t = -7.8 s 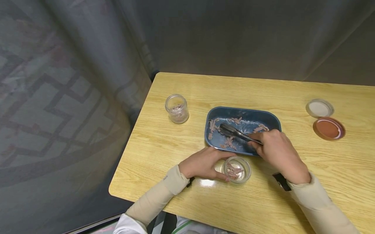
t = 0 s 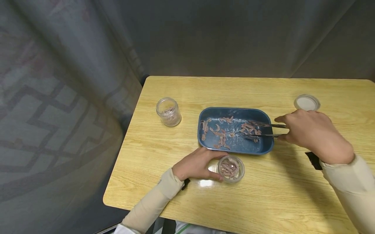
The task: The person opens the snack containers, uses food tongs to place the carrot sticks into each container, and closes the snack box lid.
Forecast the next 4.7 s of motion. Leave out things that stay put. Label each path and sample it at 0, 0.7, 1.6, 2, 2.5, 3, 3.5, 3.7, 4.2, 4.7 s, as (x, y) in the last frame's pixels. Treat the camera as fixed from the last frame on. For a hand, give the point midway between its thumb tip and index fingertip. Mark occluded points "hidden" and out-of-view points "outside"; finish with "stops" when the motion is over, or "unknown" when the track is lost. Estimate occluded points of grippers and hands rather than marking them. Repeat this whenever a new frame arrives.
metal food tongs: (271, 130) (266, 131) (263, 137) (263, 139) (264, 139) (269, 142) (259, 172) (256, 174) (255, 176) (275, 168)
right hand: (282, 132) (280, 143) (281, 149) (279, 152) (279, 152) (282, 152) (274, 181) (271, 184) (268, 184) (287, 176)

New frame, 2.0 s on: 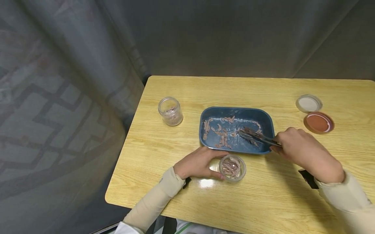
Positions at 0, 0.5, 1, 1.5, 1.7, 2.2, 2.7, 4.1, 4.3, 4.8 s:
metal food tongs: (265, 139) (265, 139) (270, 142) (260, 171) (257, 173) (257, 175) (277, 167) (228, 119) (227, 120) (233, 122)
right hand: (280, 152) (280, 151) (283, 151) (275, 180) (272, 183) (269, 184) (288, 175) (234, 118) (233, 118) (242, 122)

